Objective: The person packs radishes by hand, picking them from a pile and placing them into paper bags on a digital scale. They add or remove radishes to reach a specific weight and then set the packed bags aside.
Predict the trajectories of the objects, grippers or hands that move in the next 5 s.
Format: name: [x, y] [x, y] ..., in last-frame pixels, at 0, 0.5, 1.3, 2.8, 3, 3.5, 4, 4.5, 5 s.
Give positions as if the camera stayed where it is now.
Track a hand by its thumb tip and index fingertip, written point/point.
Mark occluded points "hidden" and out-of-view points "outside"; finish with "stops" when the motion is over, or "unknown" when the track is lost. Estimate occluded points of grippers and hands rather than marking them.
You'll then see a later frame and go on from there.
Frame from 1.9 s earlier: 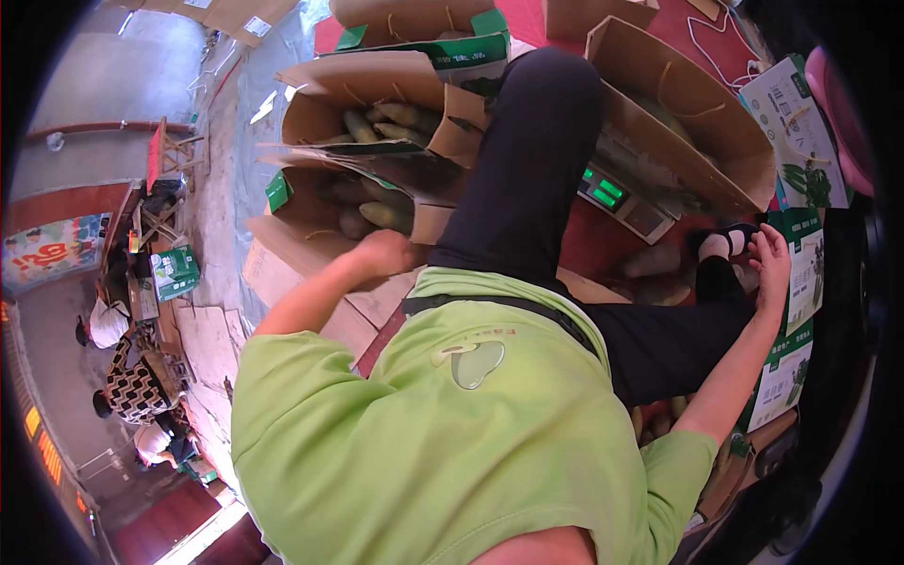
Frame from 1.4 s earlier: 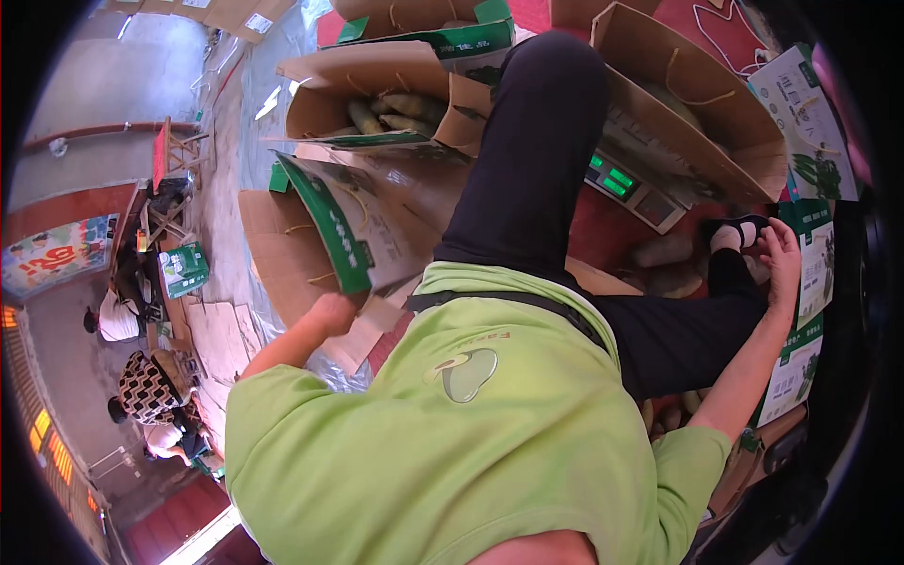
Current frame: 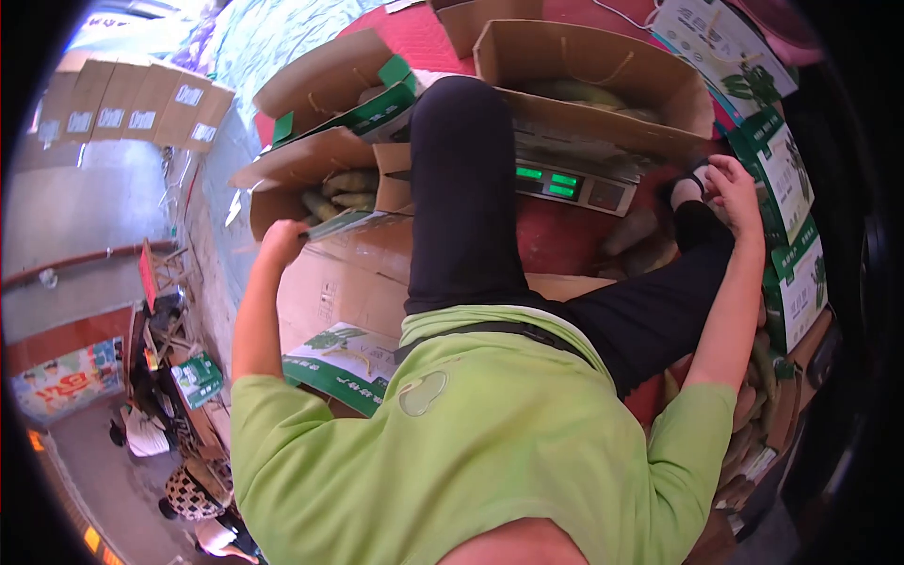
green and white cardboard gift box with radishes: [332, 191] [333, 284] [425, 365] [425, 365] [425, 365] hidden hidden hidden hidden
green and white cardboard gift box with radishes: [342, 96] [342, 96] [350, 92] [351, 261] stops
left hand: [305, 239]/[307, 233] [303, 339]/[314, 334] [326, 147]/[330, 105] [330, 200]/[337, 174] [434, 89]/[443, 57] [509, 50]/[491, 29] [512, 54]/[494, 32] [498, 52]/[480, 57] [490, 58]/[469, 74]
right hand: [709, 166]/[708, 159] [703, 170]/[702, 164] [713, 167]/[714, 162] [713, 154]/[715, 150] [718, 160]/[718, 155] [732, 171]/[731, 165] [728, 165]/[727, 159] [721, 152]/[720, 151] [697, 110]/[709, 120]

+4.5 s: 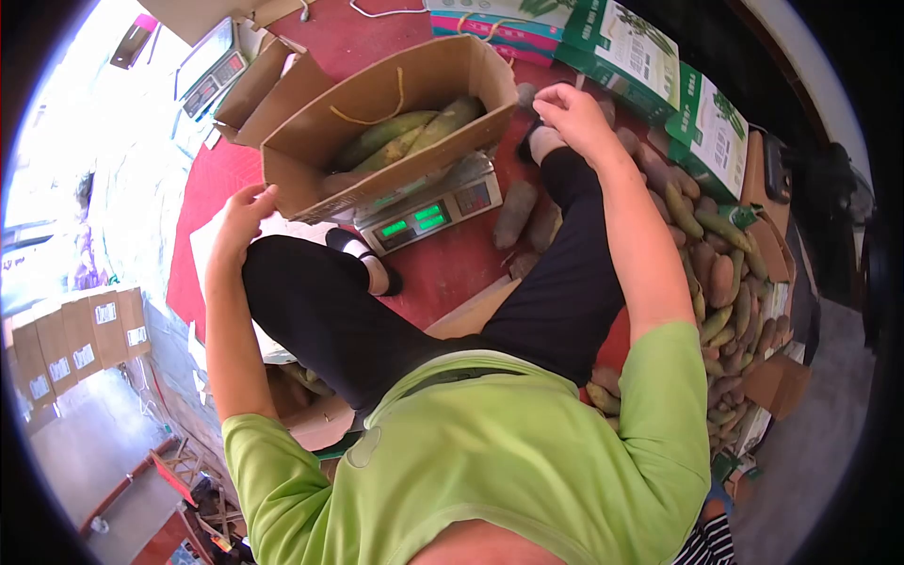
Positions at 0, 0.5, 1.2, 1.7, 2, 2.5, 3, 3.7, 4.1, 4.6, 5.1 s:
brown-lined cardboard gift box with radishes: [391, 134] [385, 130] [238, 191] [259, 314] [264, 321] [240, 336] stops
left hand: [274, 184]/[271, 189] [282, 177]/[277, 201] [186, 264]/[192, 276] [200, 363]/[199, 369] [206, 346]/[202, 345] [279, 241]/[277, 214] [371, 198]/[370, 182] [378, 174]/[373, 166] [363, 172]/[357, 167] [348, 171]/[342, 167] [357, 151]/[354, 143]
right hand: [535, 105]/[536, 101] [490, 76]/[511, 74] [308, 106]/[319, 98] [274, 286]/[276, 278] [242, 230]/[250, 223] [601, 135]/[603, 137] [594, 256]/[589, 262] [604, 207]/[603, 206] [616, 181]/[614, 179] [608, 119]/[606, 118] [585, 53]/[582, 49]

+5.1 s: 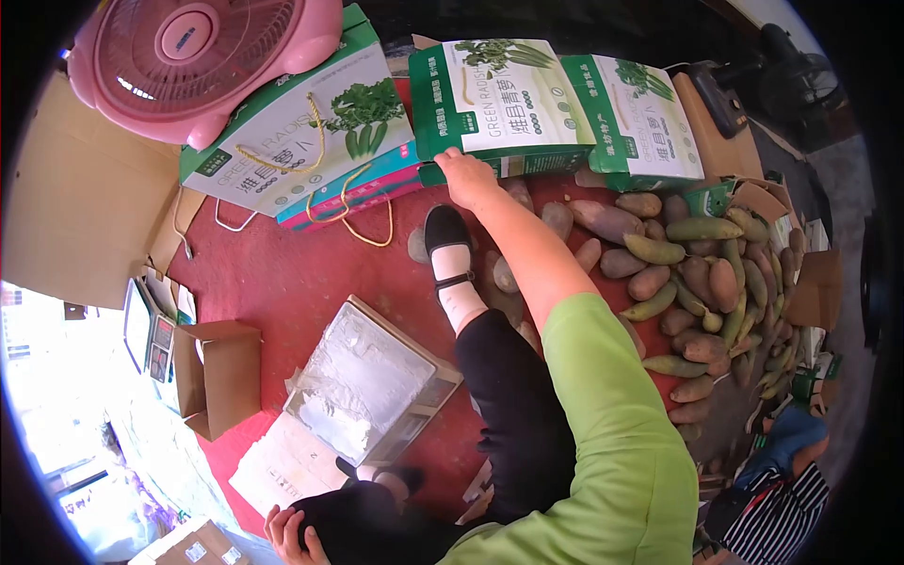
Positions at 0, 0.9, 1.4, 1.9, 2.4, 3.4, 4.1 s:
green and white gift box with long flaps: [501, 105] [562, 114] [681, 211] [606, 244] [259, 415] [319, 464] [311, 465]
left hand: [308, 526]/[301, 514] [312, 541]/[302, 531] [318, 559]/[308, 552] outside outside [282, 542]/[253, 534] [311, 543]/[303, 523]
right hand: [451, 171]/[445, 164] [619, 114]/[620, 110] [851, 187]/[832, 195] unknown

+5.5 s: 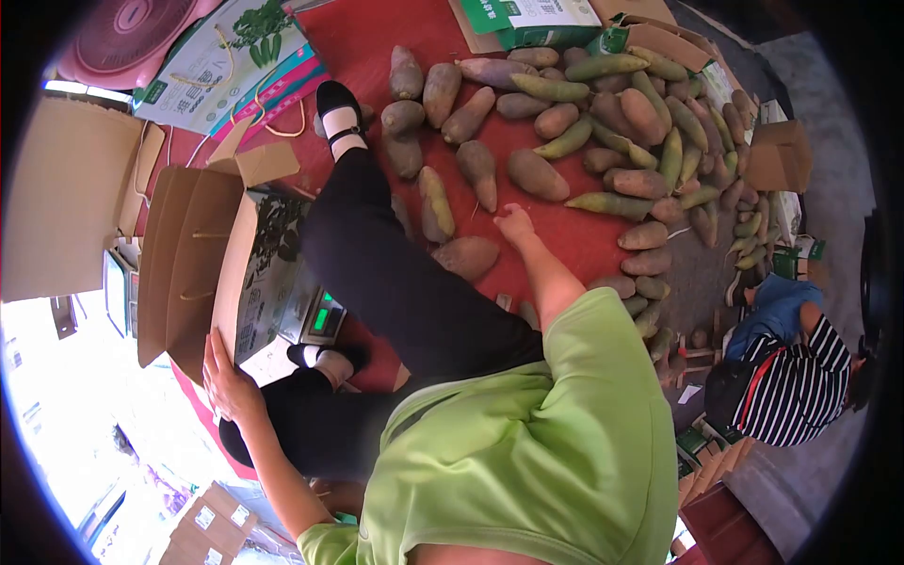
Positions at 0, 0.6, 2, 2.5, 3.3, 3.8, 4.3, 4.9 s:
green and white gift box with long flaps: [233, 268] [230, 253] [221, 317] [223, 283] [241, 275] [241, 270] [235, 270] [225, 267]
tapered brown radish: [477, 172] [475, 166] [178, 269] hidden hidden hidden hidden hidden
left hand: [225, 365]/[211, 330] [226, 360]/[210, 328] [246, 375]/[228, 350] [249, 373]/[231, 344] [243, 370]/[228, 338] stops
right hand: [493, 219]/[504, 207] [472, 195]/[498, 183] [198, 270]/[211, 231] [233, 324]/[224, 309] [522, 218]/[525, 216] [536, 236]/[538, 232] [454, 214]/[465, 201] [431, 209]/[439, 207]

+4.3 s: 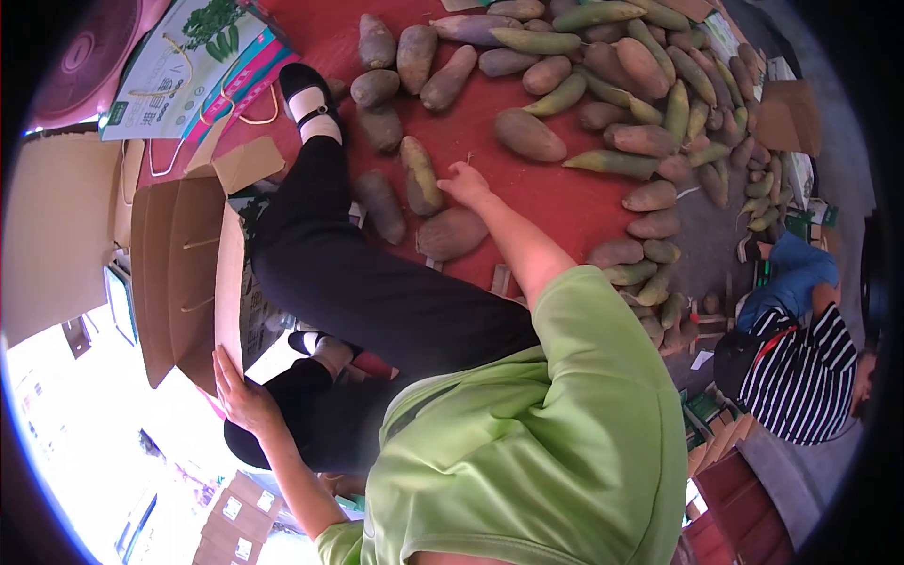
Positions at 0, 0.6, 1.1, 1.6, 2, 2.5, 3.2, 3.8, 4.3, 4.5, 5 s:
green and white gift box with long flaps: [212, 280] [202, 278] [197, 311] [193, 327] [195, 337] [198, 315] [207, 281] [209, 271] [204, 270] stops
yellow-green mottled radish: [420, 175] [421, 176] [356, 122] [155, 307] [192, 284] [195, 273] hidden hidden hidden hidden hidden
large oval brown radish: [530, 136] [530, 136] [530, 136] [530, 136] hidden hidden [520, 135] [490, 169] [471, 181] [443, 168] [398, 174]
right hand: [439, 184]/[451, 170] [412, 183]/[422, 178] [375, 142]/[372, 104] [177, 294]/[143, 271] [204, 266]/[183, 254] [182, 257]/[165, 241] [523, 142]/[535, 117] [511, 185]/[520, 135] [477, 200]/[484, 158] [450, 189]/[461, 147] [420, 194]/[433, 166]

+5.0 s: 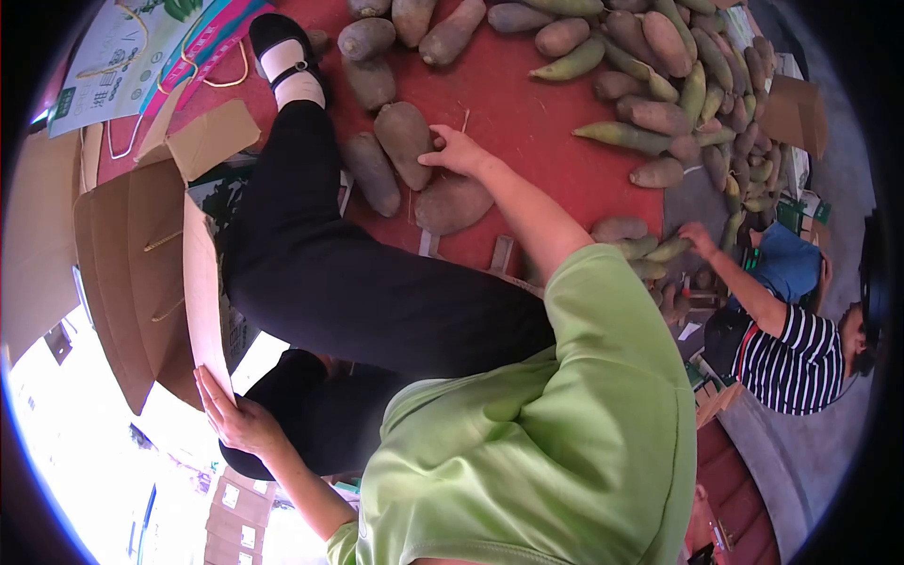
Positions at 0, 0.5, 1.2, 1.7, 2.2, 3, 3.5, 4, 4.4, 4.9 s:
green and white gift box with long flaps: [167, 275] [165, 271] [168, 271] [165, 272] [168, 272] [168, 272] [165, 269] [163, 269] [169, 285] [176, 317]
large oval brown radish: [405, 143] [428, 132] [428, 132] [407, 131] [399, 141] [405, 146] stops
cylindrical grey-purple radish: [371, 174] [371, 174] [371, 174] [371, 174] [371, 174] [366, 168] [373, 181] [468, 144] [441, 116] [93, 250]
right hand: [420, 162]/[433, 128] [468, 232]/[445, 169] [457, 185]/[481, 160] [400, 146]/[435, 103] [395, 159]/[420, 110] [371, 208]/[393, 187] [371, 209]/[392, 208] [467, 174]/[482, 163] [446, 155]/[453, 134] [156, 289]/[112, 215]

